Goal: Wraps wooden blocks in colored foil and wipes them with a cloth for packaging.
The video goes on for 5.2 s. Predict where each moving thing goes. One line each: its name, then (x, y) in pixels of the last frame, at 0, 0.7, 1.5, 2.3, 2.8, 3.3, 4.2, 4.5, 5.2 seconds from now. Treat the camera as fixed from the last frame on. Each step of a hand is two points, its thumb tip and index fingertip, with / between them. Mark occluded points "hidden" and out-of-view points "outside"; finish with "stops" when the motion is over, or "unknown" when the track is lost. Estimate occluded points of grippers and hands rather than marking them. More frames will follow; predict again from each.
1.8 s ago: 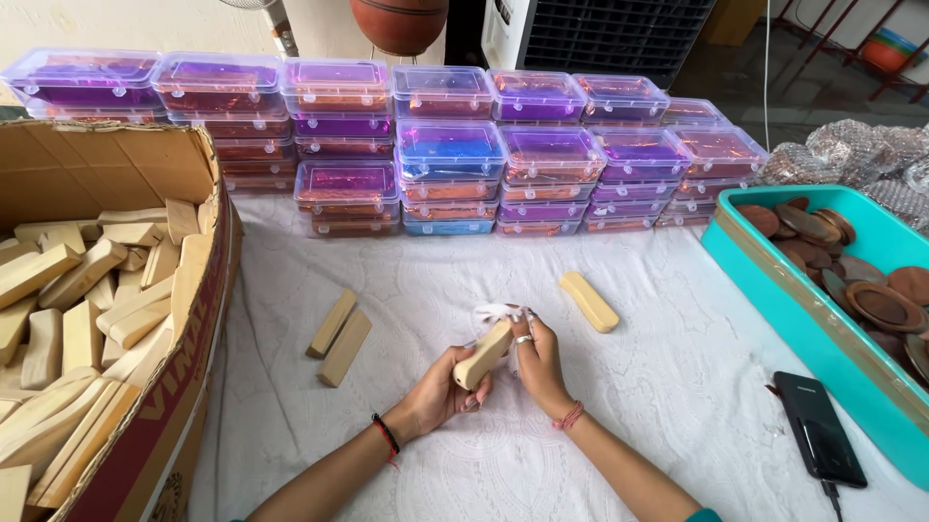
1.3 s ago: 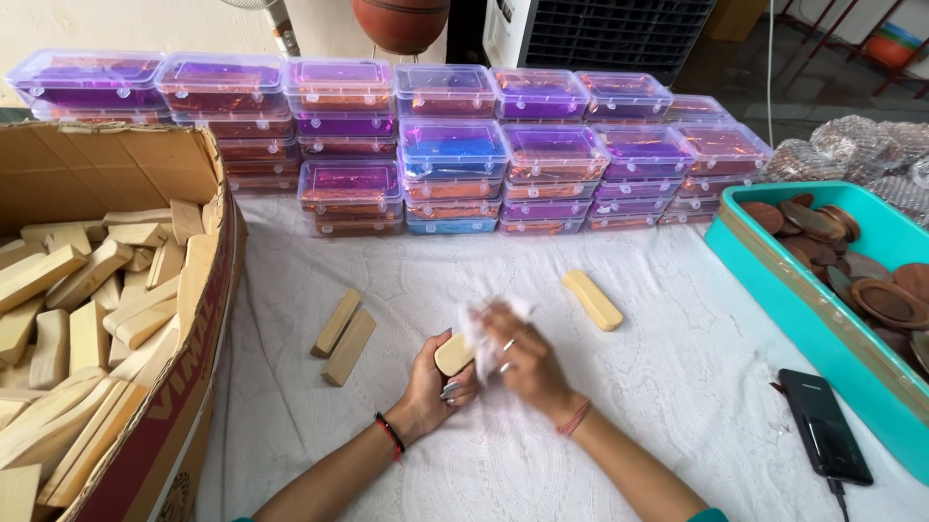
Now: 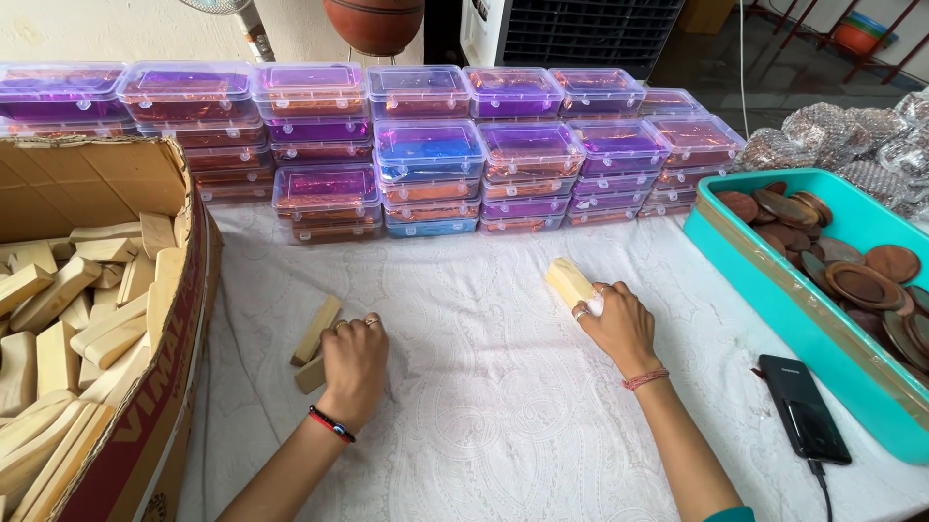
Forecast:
white wiping cloth: (594, 306) (460, 341) (448, 352) (503, 332) (512, 325) (485, 338) (482, 325) (497, 334) (467, 360)
grooved pale wooden block: (322, 367) (445, 347) (469, 331) (471, 345) (475, 340) (467, 352) (465, 347) (465, 339) (476, 338)
left hand: (365, 353)/(361, 329) (437, 337)/(458, 329) (437, 331)/(463, 327) (461, 375)/(433, 310) (460, 367)/(470, 343) (476, 372)/(448, 314) (451, 346)/(455, 329) (459, 371)/(454, 325) (443, 341)/(455, 329)
right hand: (580, 308)/(599, 288) (472, 362)/(462, 327) (471, 365)/(453, 354) (510, 343)/(495, 329) (513, 335)/(504, 309) (493, 356)/(471, 339) (492, 360)/(476, 337) (501, 349)/(486, 321) (474, 371)/(457, 353)

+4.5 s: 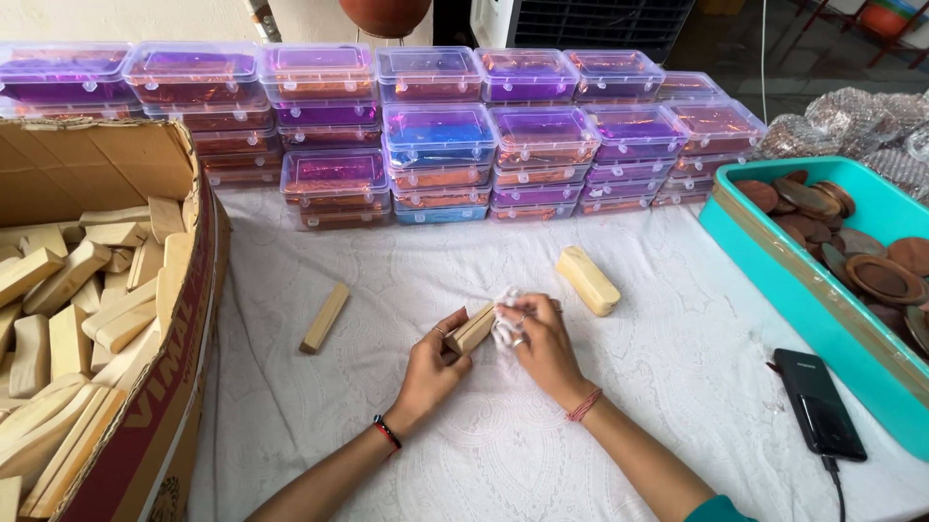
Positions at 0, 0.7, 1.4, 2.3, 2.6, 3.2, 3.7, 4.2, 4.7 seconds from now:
white wiping cloth: (507, 322) (476, 348) (522, 322) (508, 324) (456, 364) (484, 337) (498, 355) (484, 341) (534, 323)
grooved pale wooden block: (475, 328) (484, 327) (477, 323) (476, 330) (491, 333) (462, 337) (457, 319) (466, 357) (456, 322)
left hand: (467, 358)/(462, 311) (451, 329)/(463, 316) (471, 352)/(459, 306) (470, 344)/(471, 331) (467, 356)/(454, 299) (465, 348)/(453, 307) (458, 331)/(446, 308) (459, 336)/(481, 330) (444, 325)/(456, 307)
right hand: (510, 337)/(495, 309) (483, 359)/(465, 340) (532, 335)/(520, 301) (522, 338)/(496, 313) (479, 371)/(455, 354) (484, 355)/(476, 334) (500, 353)/(495, 336) (483, 353)/(473, 326) (523, 315)/(512, 316)

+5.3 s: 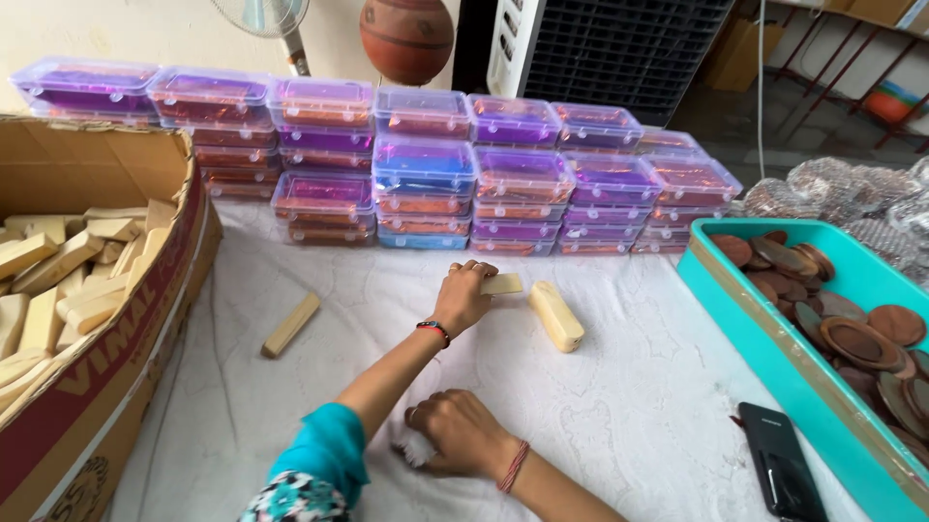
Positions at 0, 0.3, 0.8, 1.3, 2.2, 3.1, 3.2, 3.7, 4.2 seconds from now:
white wiping cloth: (415, 445) (417, 449) (431, 417) (402, 362) (410, 362) (464, 344) (418, 354) (385, 370) (403, 367)
slim pale wooden block: (290, 325) (290, 325) (334, 319) (418, 344) (433, 350) (421, 359) (417, 349) (415, 345) (439, 354)
left hand: (483, 297)/(493, 274) (480, 310)/(475, 270) (343, 330)/(340, 299) (393, 329)/(434, 327) (390, 325)/(437, 343) (416, 347)/(438, 339) (408, 340)/(438, 340) (385, 324)/(440, 337) (403, 337)/(439, 357)
right hand: (417, 452)/(417, 428) (411, 453)/(418, 433) (409, 431)/(429, 431) (424, 370)/(413, 350) (418, 388)/(401, 376) (478, 348)/(474, 326) (422, 379)/(419, 350) (385, 417)/(381, 393) (402, 400)/(391, 377)

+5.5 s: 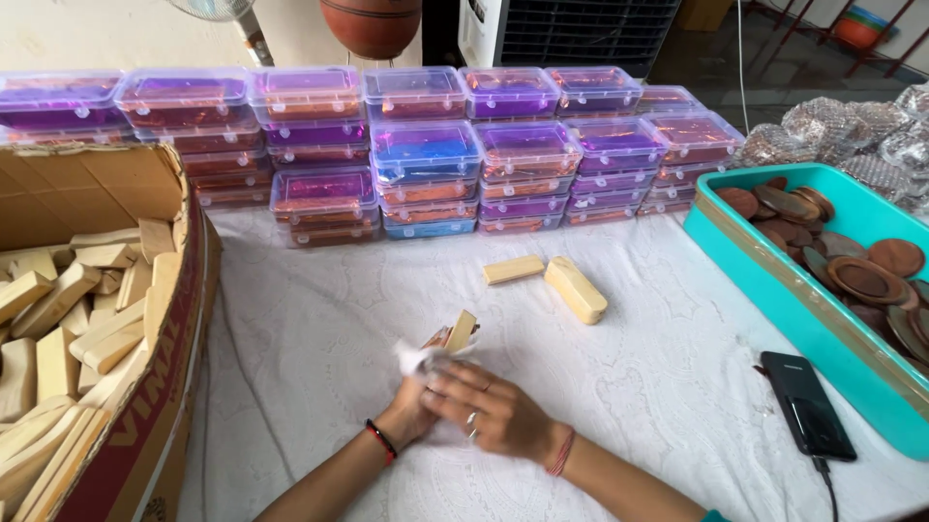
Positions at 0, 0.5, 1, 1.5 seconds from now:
white wiping cloth: (422, 361) (490, 335) (453, 345) (489, 340)
slim pale wooden block: (456, 342) (480, 371) (464, 351) (470, 370)
left hand: (438, 339)/(461, 340) (478, 363)/(498, 365) (443, 346)/(471, 352) (462, 352)/(484, 379)
right hand: (452, 399)/(436, 389) (503, 344)/(492, 321) (460, 396)/(441, 360) (487, 362)/(473, 326)

